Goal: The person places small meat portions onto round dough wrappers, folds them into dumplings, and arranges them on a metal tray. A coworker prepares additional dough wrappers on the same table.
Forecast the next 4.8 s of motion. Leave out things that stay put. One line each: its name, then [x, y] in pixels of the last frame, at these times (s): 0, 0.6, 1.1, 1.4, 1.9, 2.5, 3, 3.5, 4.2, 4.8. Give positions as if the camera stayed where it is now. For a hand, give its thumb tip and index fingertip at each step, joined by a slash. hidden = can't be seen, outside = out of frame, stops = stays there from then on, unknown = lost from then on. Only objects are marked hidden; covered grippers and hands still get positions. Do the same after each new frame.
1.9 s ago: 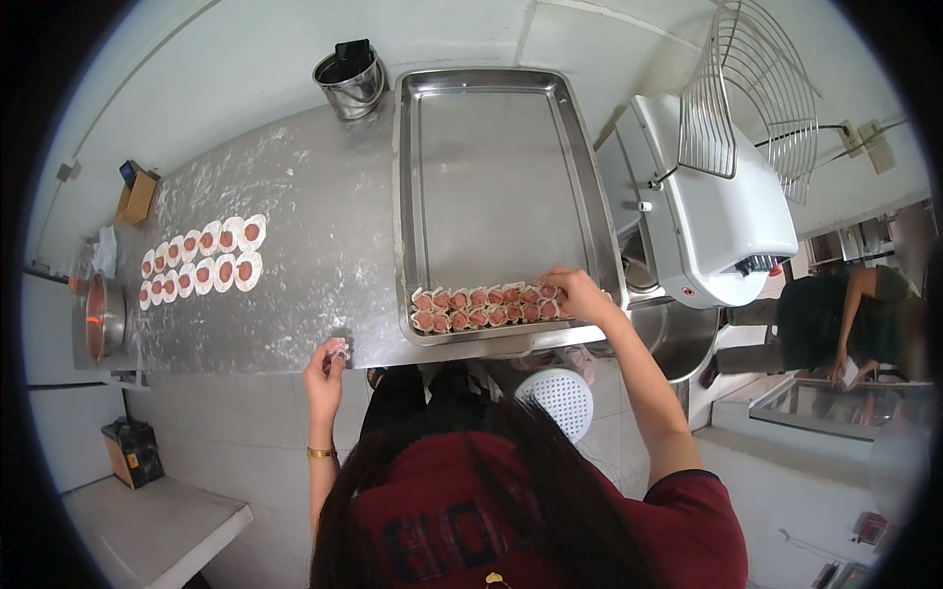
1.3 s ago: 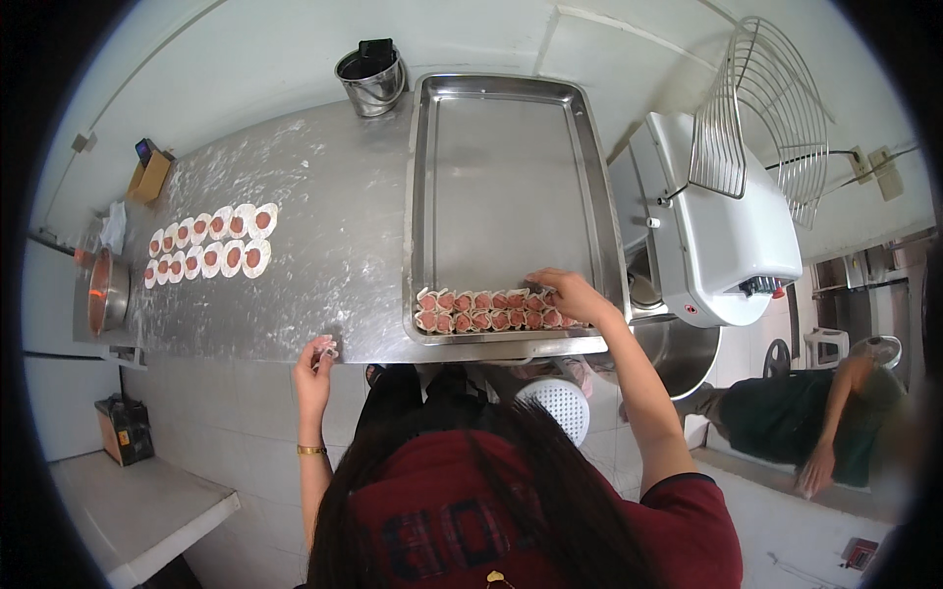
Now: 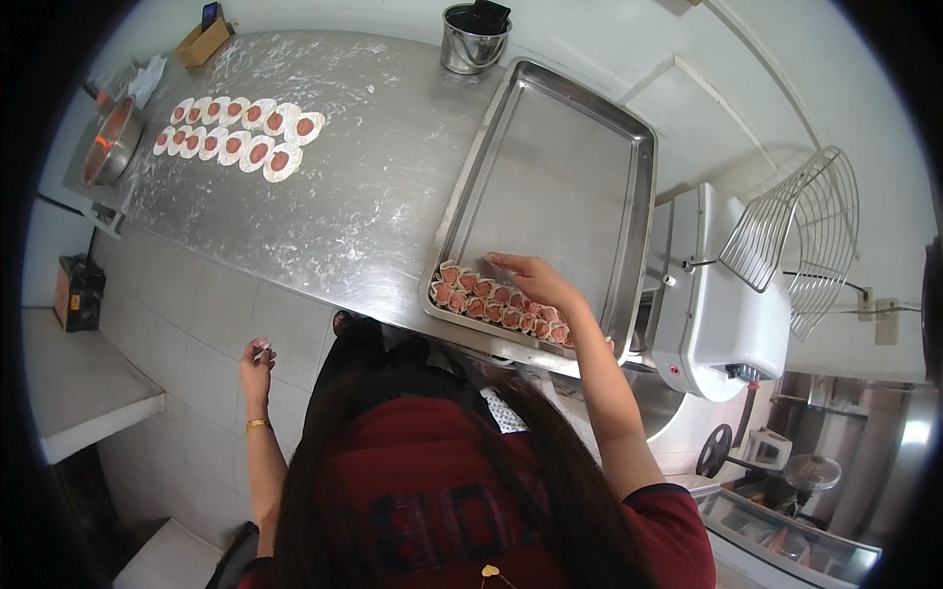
round dough wrapper with meat filling: [197, 110] [197, 110] [197, 110] [197, 110] [197, 110] [197, 110] [197, 110] [197, 110] [262, 85] [422, 157]
round dough wrapper with meat filling: [181, 112] [181, 112] [181, 112] [181, 112] [181, 112] [181, 112] [181, 112] [181, 112] [259, 68] [437, 127]
left hand: [265, 351]/[264, 339] [268, 324]/[267, 309] [270, 321]/[270, 307] [269, 322]/[270, 307] [268, 327]/[270, 311] [269, 323]/[268, 308] [239, 246]/[238, 229] [221, 218]/[217, 207] [218, 210]/[215, 201] [220, 122]/[218, 119]
right hand: [513, 282]/[487, 262] [495, 270]/[474, 249] [575, 310]/[562, 298] [569, 319]/[559, 307] [535, 350]/[531, 293] [539, 310]/[541, 262] [444, 217]/[436, 191] [235, 95]/[226, 88] [290, 84]/[288, 70] [451, 168]/[454, 143]

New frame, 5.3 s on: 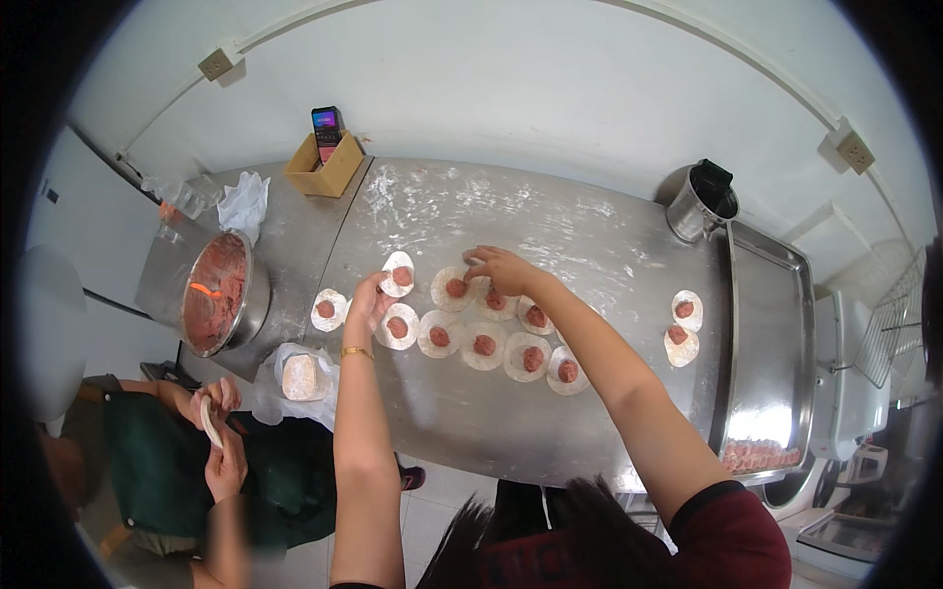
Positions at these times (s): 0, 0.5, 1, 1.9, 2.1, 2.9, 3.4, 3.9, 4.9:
round dough wrapper with meat filling: [399, 275] [422, 350] [546, 429] [656, 459] [633, 447] [651, 448] [645, 452] [651, 459] [660, 462]
round dough wrapper with meat filling: [454, 289] [596, 235] [667, 253] stops
round dough wrapper with meat filling: [497, 299] [593, 263] [662, 279] stops
left hand: [384, 274]/[391, 272] [396, 350]/[408, 341] [514, 422]/[522, 412] [632, 450]/[630, 440] [608, 447]/[606, 436] [623, 456]/[620, 449] [625, 459]/[622, 456] [643, 465]/[639, 448] [652, 464]/[645, 454]
right hand: [493, 283]/[469, 278] [616, 265]/[608, 242] [715, 333]/[721, 304] [659, 439]/[652, 432] [637, 432]/[635, 426] [647, 456]/[648, 436] [647, 457]/[644, 437] [654, 449]/[649, 435] [658, 456]/[654, 449]

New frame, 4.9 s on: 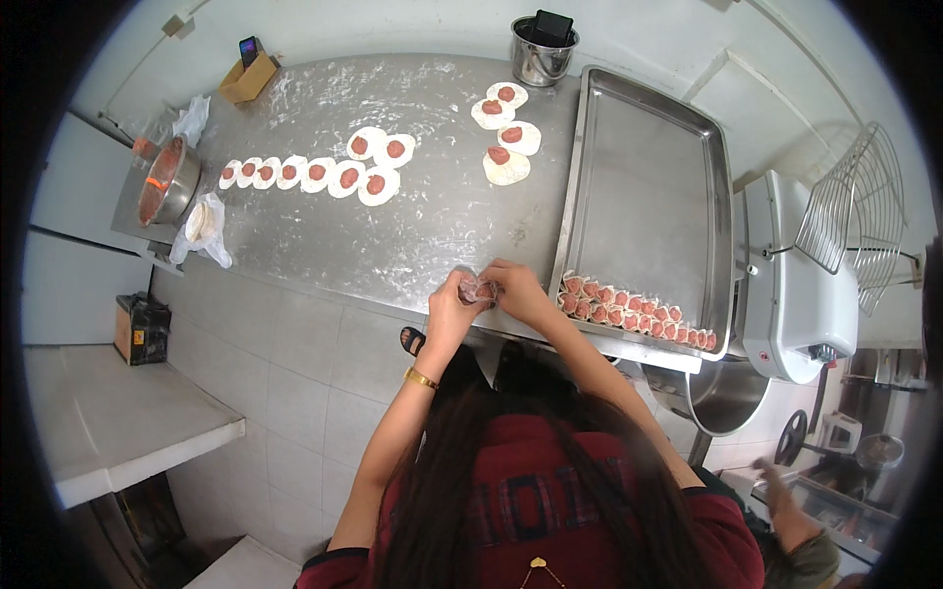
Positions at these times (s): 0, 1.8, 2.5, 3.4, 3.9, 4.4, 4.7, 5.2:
round dough wrapper with meat filling: [483, 292] [494, 276] [493, 271] [681, 308] stops
round dough wrapper with meat filling: [505, 163] [505, 163] [505, 163] [501, 162] [499, 185] [490, 223] stops
left hand: [486, 302]/[472, 285] [487, 286]/[485, 267] [484, 281]/[479, 266] [485, 178]/[472, 176] [477, 203]/[467, 200] [459, 238]/[449, 235] [454, 238]/[446, 234] [459, 234]/[450, 227]
right hand: [490, 291]/[483, 280] [507, 282]/[499, 263] [506, 275]/[490, 258] [681, 317]/[679, 298] [676, 328]/[673, 316] [672, 313]/[669, 295] [670, 314]/[665, 306] [654, 275]/[643, 255]

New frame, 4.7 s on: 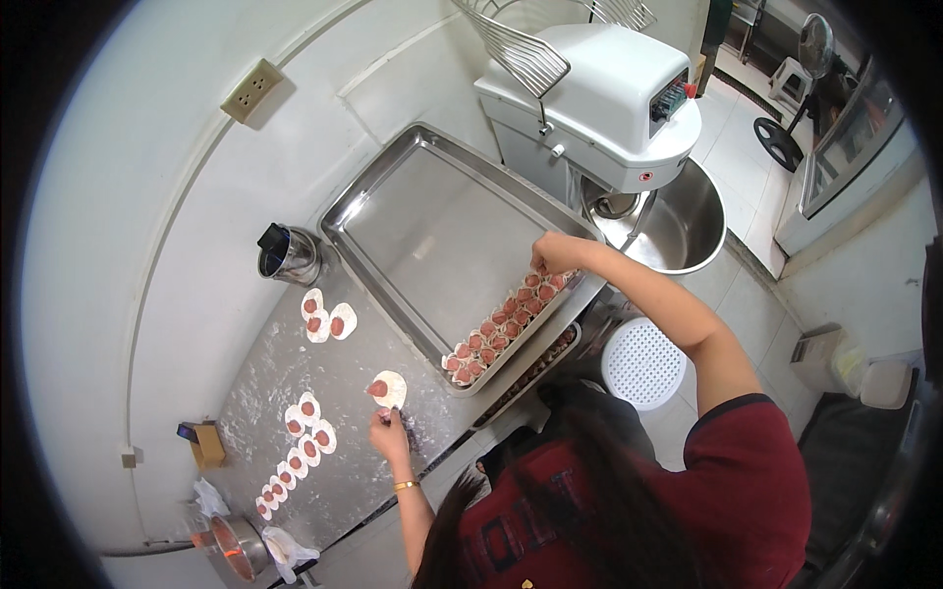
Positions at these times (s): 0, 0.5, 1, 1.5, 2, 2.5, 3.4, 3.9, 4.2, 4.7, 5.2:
round dough wrapper with meat filling: [386, 389] [387, 390] [382, 392] [387, 392] [394, 397] [380, 403] [403, 427] stops
left hand: [393, 411]/[387, 413] [391, 406]/[385, 407] [386, 395]/[384, 397] [391, 399]/[389, 398] [401, 408]/[397, 398] [392, 408]/[390, 405] [425, 425]/[414, 422] [439, 426]/[423, 411] stops
right hand: [549, 268]/[541, 269] [492, 279]/[471, 279] [417, 382]/[416, 371] [413, 378]/[414, 365] [422, 389]/[411, 379] [406, 388]/[400, 377] [440, 416]/[418, 399] [443, 415]/[422, 402] [436, 419]/[429, 402] [438, 418]/[424, 405] [439, 414]/[421, 407]

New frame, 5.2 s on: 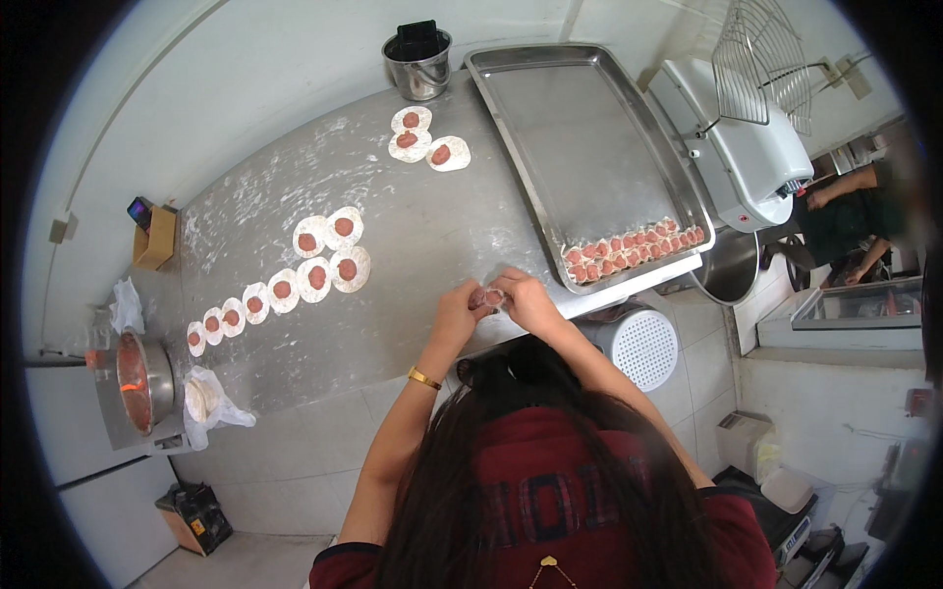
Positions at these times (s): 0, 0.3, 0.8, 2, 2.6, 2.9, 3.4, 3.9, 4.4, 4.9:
round dough wrapper with meat filling: [492, 297] [493, 294] [494, 291] [493, 282] [692, 202] [669, 218] [672, 227] [674, 229] [680, 224] [680, 224]
round dough wrapper with meat filling: [446, 153] [446, 153] [446, 153] [446, 153] [447, 152] [448, 149] [459, 168] [460, 181] [461, 201] [468, 239]
left hand: [488, 309]/[480, 294] [491, 309]/[482, 292] [490, 304]/[482, 284] [466, 286]/[460, 275] [428, 181]/[414, 183] [426, 178]/[413, 184] [432, 199]/[419, 204] [432, 216]/[421, 218] [429, 224]/[422, 225] [445, 257]/[437, 248]
right hand: [506, 300]/[493, 284] [507, 297]/[493, 279] [511, 296]/[496, 275] [501, 297]/[487, 277] [684, 215]/[684, 195] [666, 226]/[661, 218] [670, 247]/[663, 230] [672, 246]/[664, 234] [678, 226]/[665, 202] [512, 253]/[507, 240]

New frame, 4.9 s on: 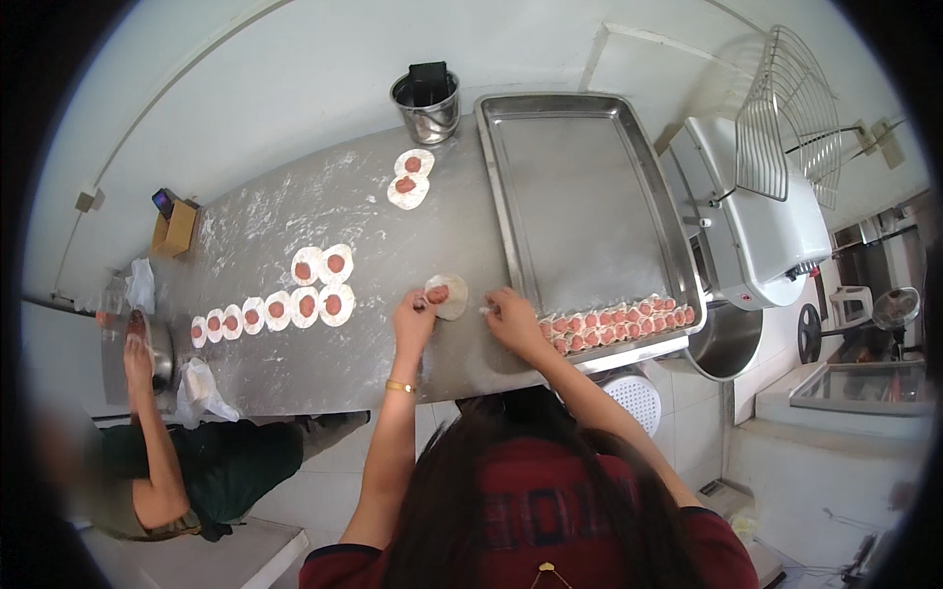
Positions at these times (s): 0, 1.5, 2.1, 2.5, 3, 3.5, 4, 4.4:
round dough wrapper with meat filling: [443, 296] [444, 312] [457, 342] [460, 347] [462, 348] [469, 340] [470, 337] [464, 332]
left hand: [429, 303]/[423, 293] [442, 325]/[436, 318] [463, 349]/[454, 335] [469, 354]/[462, 340] [469, 354]/[460, 340] [470, 350]/[464, 336] [469, 344]/[464, 330] [445, 326]/[440, 314]
right hand: [489, 312]/[487, 299] [466, 322]/[467, 307] [483, 337]/[471, 327] [484, 342]/[473, 338] [484, 347]/[470, 332] [489, 337]/[477, 322] [490, 337]/[478, 320] [479, 339]/[465, 328]

